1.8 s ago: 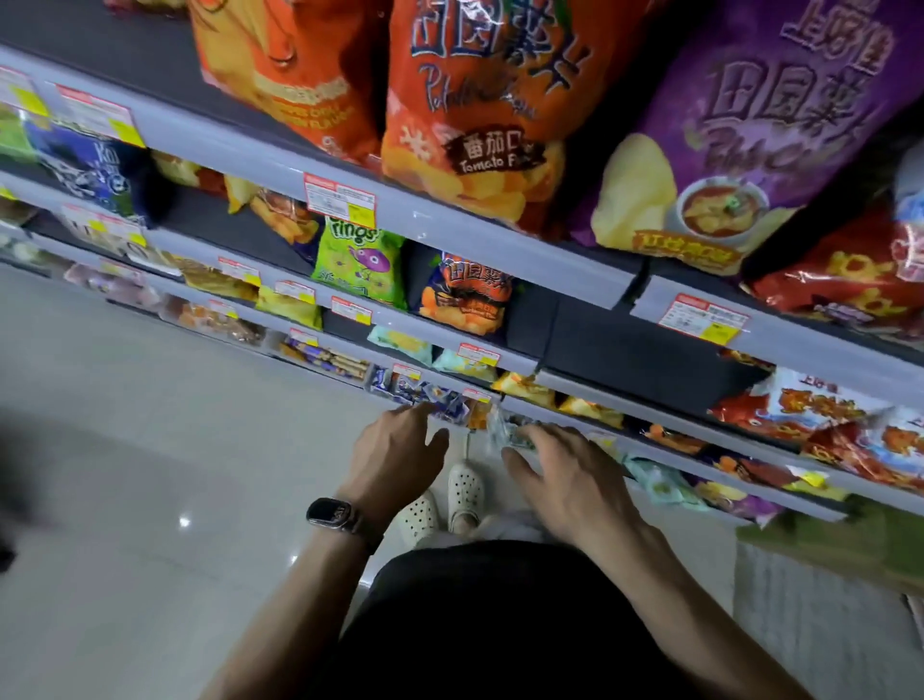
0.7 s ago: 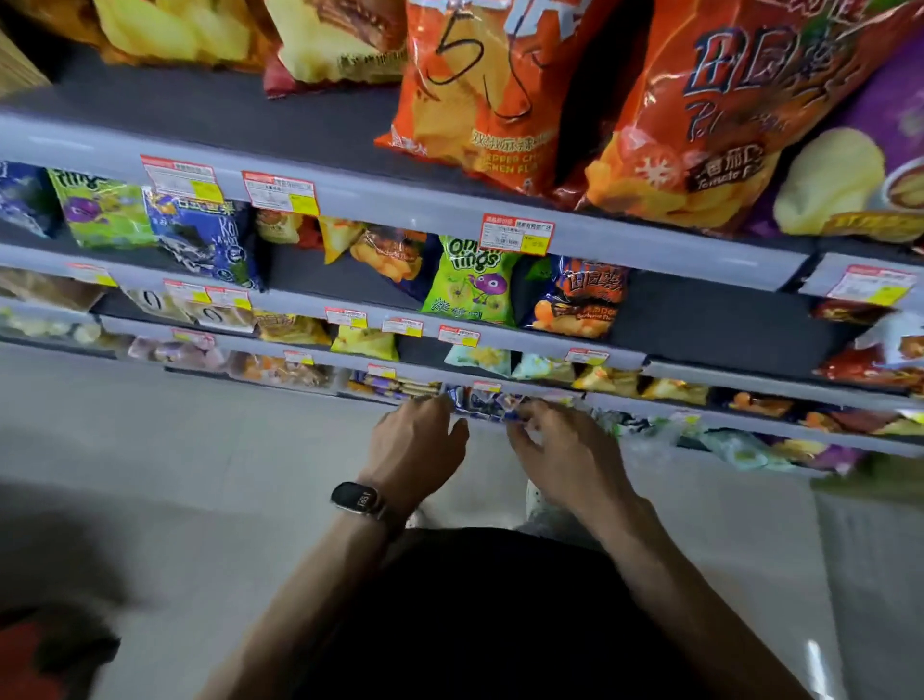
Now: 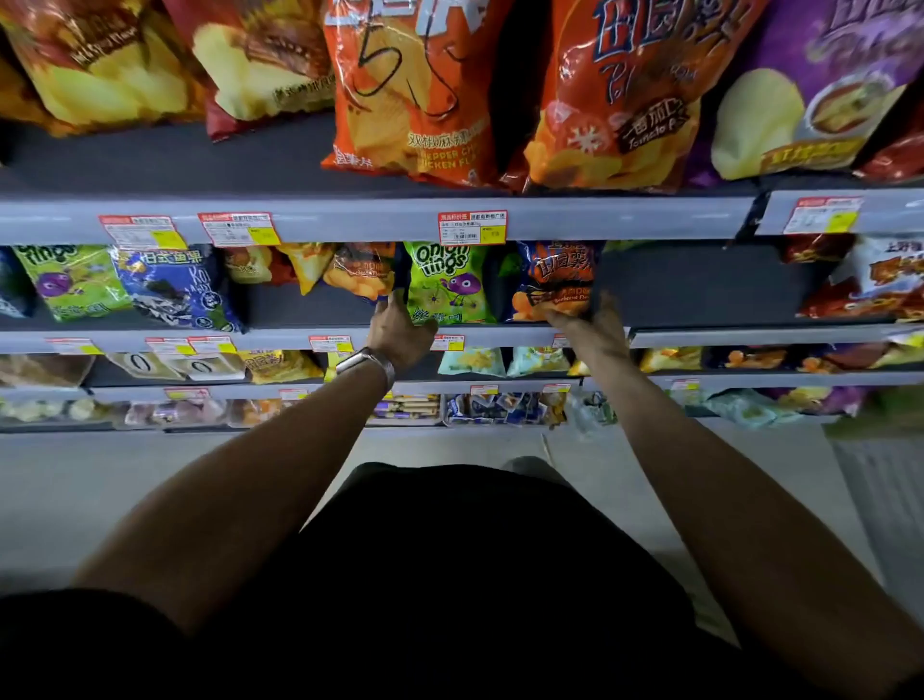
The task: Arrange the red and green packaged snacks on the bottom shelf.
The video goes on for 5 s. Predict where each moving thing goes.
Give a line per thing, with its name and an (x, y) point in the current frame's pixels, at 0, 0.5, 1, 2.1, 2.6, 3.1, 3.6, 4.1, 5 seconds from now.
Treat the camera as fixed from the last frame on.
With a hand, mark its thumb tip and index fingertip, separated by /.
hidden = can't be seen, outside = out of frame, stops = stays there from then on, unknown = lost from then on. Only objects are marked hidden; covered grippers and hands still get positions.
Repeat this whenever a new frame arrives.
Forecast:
green onion rings bag: (448, 281) (448, 281) (448, 281) (371, 320) (530, 296) (546, 279) (551, 287) stops
red and navy snack bag: (553, 280) (557, 280) (554, 283) (448, 274) (442, 284) stops
left hand: (436, 325)/(405, 299) (456, 285)/(424, 285) (460, 284)/(435, 290) (385, 343)/(368, 347) (537, 304)/(511, 317) (555, 294)/(529, 285) (520, 326)/(499, 293) (366, 409)/(373, 390) (168, 394)/(170, 385)
right hand: (549, 319)/(579, 303) (536, 290)/(575, 280) (540, 299)/(564, 292) (461, 302)/(490, 288) (567, 315)/(567, 322) (573, 291)/(578, 283) (578, 294)/(587, 293) (449, 379)/(462, 371) (206, 393)/(228, 376)

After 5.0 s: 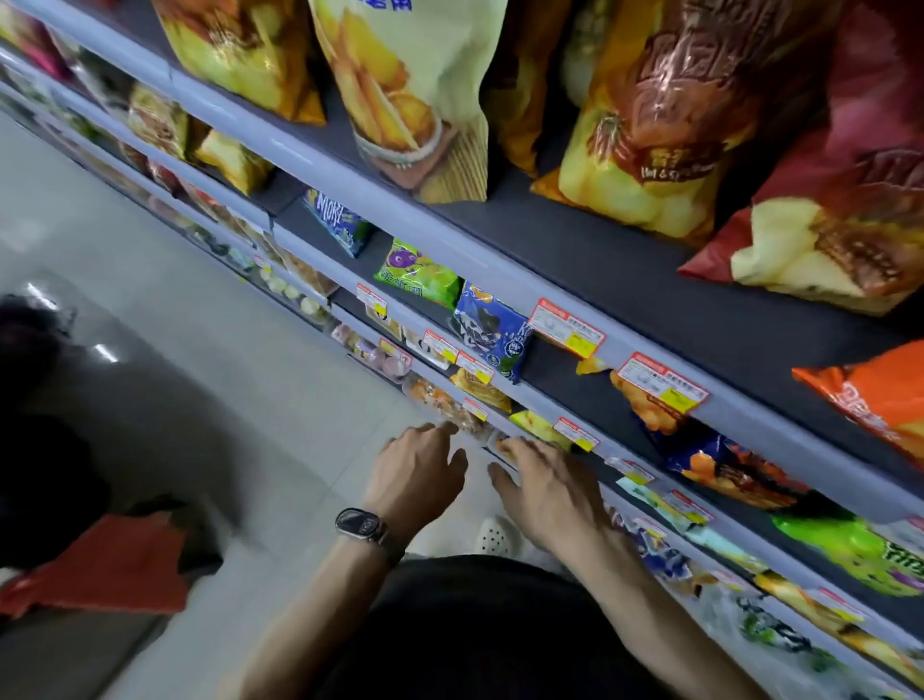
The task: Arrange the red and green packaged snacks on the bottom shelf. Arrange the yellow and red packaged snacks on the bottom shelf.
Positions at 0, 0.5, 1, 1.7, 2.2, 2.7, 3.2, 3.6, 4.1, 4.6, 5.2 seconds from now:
green onion rings bag: (419, 271) (419, 271) (419, 271) (410, 260) (299, 233) (285, 255) (402, 284) (487, 312) (507, 328) (513, 343) (513, 343)
blue snack bag: (492, 328) (492, 328) (492, 328) (492, 321) (419, 264) (404, 250) (399, 255) stops
left hand: (460, 442)/(454, 420) (384, 395)/(389, 376) (371, 285)/(369, 260) (397, 256)/(381, 263) (277, 257)/(275, 258) (257, 280)/(253, 281) (364, 304)/(356, 306) (454, 323)/(438, 322) (479, 340)/(474, 329) (429, 356)/(443, 336) (191, 357)/(217, 343)
right hand: (492, 464)/(505, 444) (429, 383)/(447, 379) (476, 357)/(525, 357) (491, 339)/(516, 338) (424, 272)/(454, 279) (422, 263)/(445, 265) (390, 333)/(407, 333) (474, 357)/(496, 348) (498, 385)/(531, 365) (482, 396)/(516, 381) (209, 358)/(243, 354)

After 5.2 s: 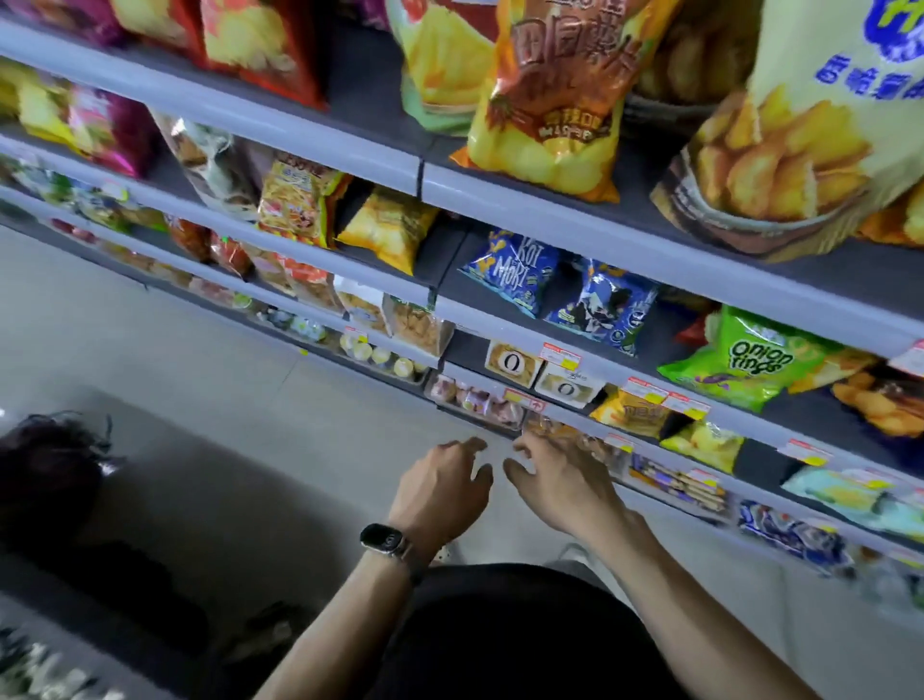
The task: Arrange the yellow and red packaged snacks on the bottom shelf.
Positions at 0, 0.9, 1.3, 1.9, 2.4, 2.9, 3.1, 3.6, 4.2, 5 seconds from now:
red and yellow prawn cracker bag: (300, 201) (300, 201) (300, 201) (300, 201) (309, 206) (295, 207) (294, 209) (276, 225) (233, 249) (343, 239)
small yellow potato chips bag: (388, 227) (388, 227) (388, 227) (388, 227) (382, 228) (376, 227) (359, 220) (370, 225) (314, 201) (290, 200)
left hand: (487, 458)/(488, 436) (331, 336)/(328, 328) (289, 315)/(292, 308) (257, 221)/(250, 202) (288, 213)/(271, 205) (273, 210)/(277, 227) (269, 213)/(277, 229) (247, 236)/(251, 237) (194, 260)/(204, 253) (292, 243)/(287, 242)
right hand: (503, 455)/(512, 442) (371, 333)/(383, 331) (321, 292)/(337, 294) (377, 228)/(397, 233) (365, 203)/(412, 244) (378, 230)/(393, 244) (358, 203)/(371, 230) (358, 220)/(407, 247) (313, 218)/(333, 214) (330, 245)/(345, 246)

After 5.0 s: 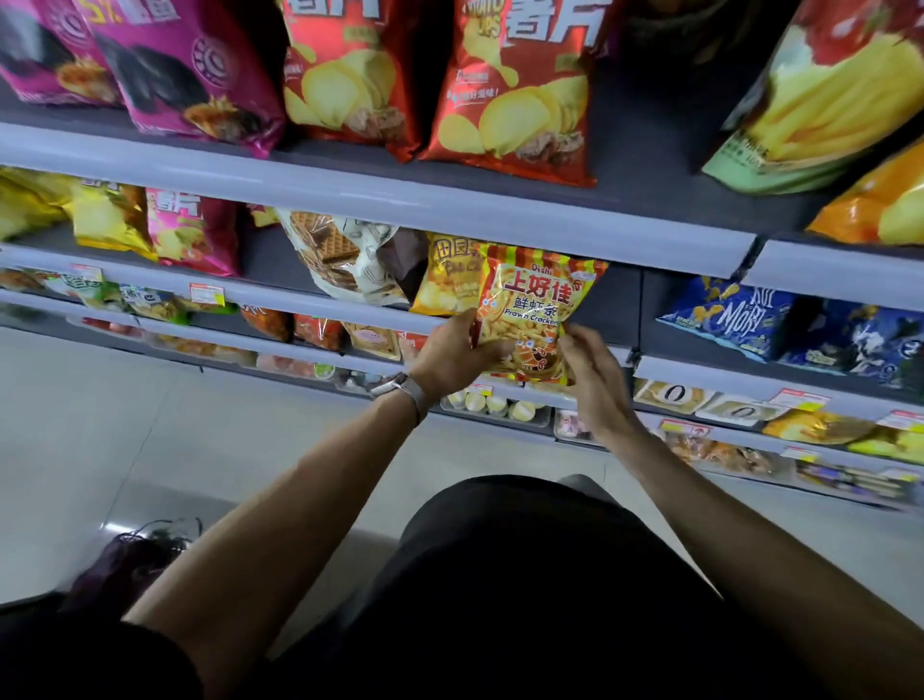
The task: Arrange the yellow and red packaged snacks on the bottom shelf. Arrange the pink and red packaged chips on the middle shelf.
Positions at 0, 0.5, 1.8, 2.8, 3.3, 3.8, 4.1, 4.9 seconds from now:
red and yellow prawn cracker bag: (531, 313) (569, 299) (579, 298) (579, 298) hidden hidden hidden hidden
left hand: (517, 344)/(491, 338) (571, 318)/(547, 308) (388, 416)/(401, 407) (138, 399)/(152, 388) (12, 339)/(21, 331) outside outside outside
right hand: (564, 338)/(563, 330) (600, 327)/(615, 295) (478, 380)/(489, 366) (197, 378)/(214, 371) (59, 319)/(81, 317) outside outside outside

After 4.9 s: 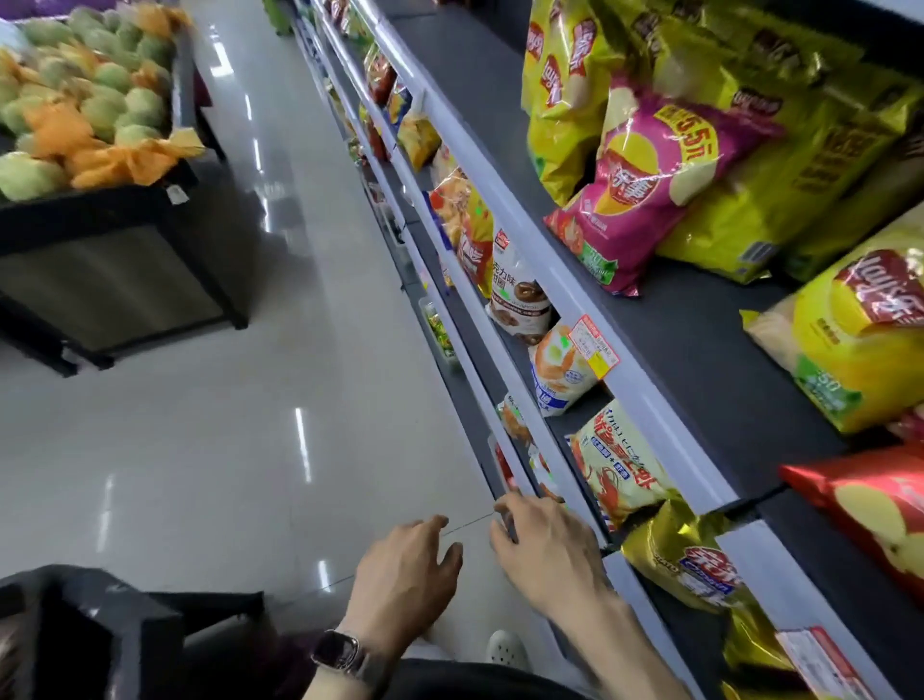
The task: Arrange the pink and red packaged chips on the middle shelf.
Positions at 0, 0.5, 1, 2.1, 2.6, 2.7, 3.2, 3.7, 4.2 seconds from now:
pink Lay's chips bag: (645, 188) (645, 188) (645, 188) (558, 94) (512, 129) (538, 141) (844, 252) (895, 294) (917, 295)
yellow Lay's chips bag: (859, 318) (859, 318) (859, 318) (710, 223) (670, 186) (698, 181) (624, 175) stops
red Qinqin potato chips bag: (866, 505) (866, 505) (866, 505) (866, 505) (866, 505) (866, 505) (866, 505) (866, 505) outside
left hand: (458, 533)/(449, 508) (492, 371)/(501, 356) (602, 238)/(575, 142) (558, 123)/(515, 62) (514, 152)/(486, 80) (537, 169)/(516, 85) (847, 291)/(819, 196) (915, 341)/(869, 240) (796, 407)/(854, 326)
right hand: (495, 511)/(498, 501) (514, 405)/(522, 408) (728, 348)/(880, 348) (633, 230)/(720, 234) (568, 182)/(672, 196) (583, 207)/(678, 199) (791, 396)/(831, 368) (917, 501)/outside (912, 510)/outside

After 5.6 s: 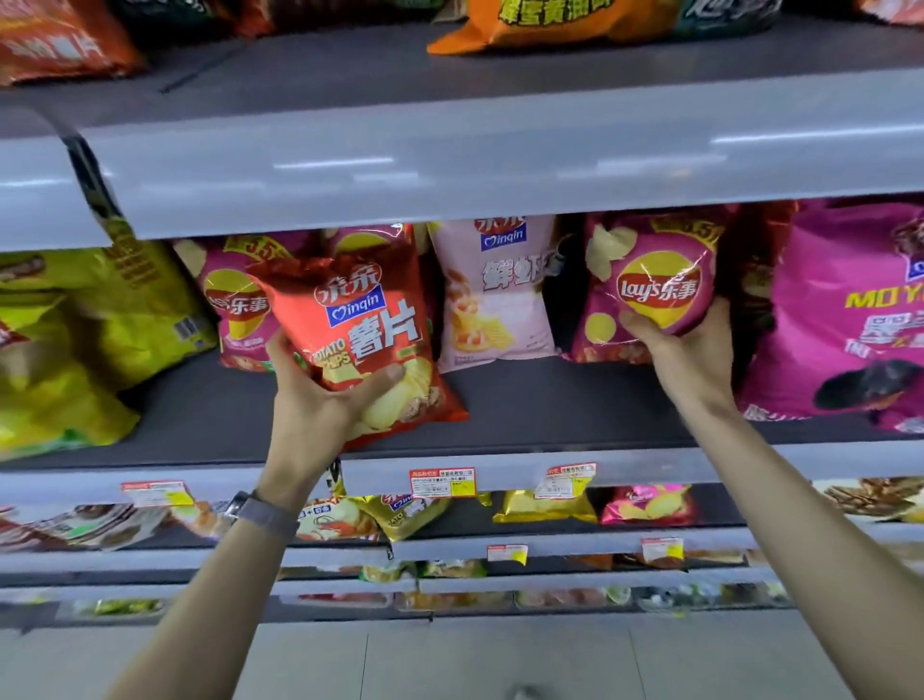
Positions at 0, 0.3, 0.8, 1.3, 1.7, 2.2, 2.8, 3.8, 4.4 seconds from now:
red Qinqin potato chips bag: (358, 339) (301, 330) (106, 435) (177, 452) (424, 370) (660, 272) (678, 270) stops
pink Lay's chips bag: (650, 286) (649, 297) (396, 326) (399, 310) (345, 333) (345, 333) (345, 333) (345, 333) hidden
pink Moyupian chips bag: (852, 310) (852, 310) (852, 310) (852, 310) (852, 310) (852, 310) (852, 310) (852, 310) (913, 304)
left hand: (398, 375)/(318, 330) (337, 368)/(243, 312) (150, 484)/(85, 421) (223, 510)/(151, 435) (464, 421)/(374, 344) (686, 314)/(600, 260) (685, 367)/(621, 319) (829, 403)/(772, 326) (897, 362)/(788, 304)
right hand: (622, 315)/(676, 294) (607, 332)/(675, 308) (328, 370)/(401, 336) (310, 362)/(412, 317) (534, 387)/(546, 355) (699, 424)/(699, 374) (724, 449)/(724, 404) outside outside

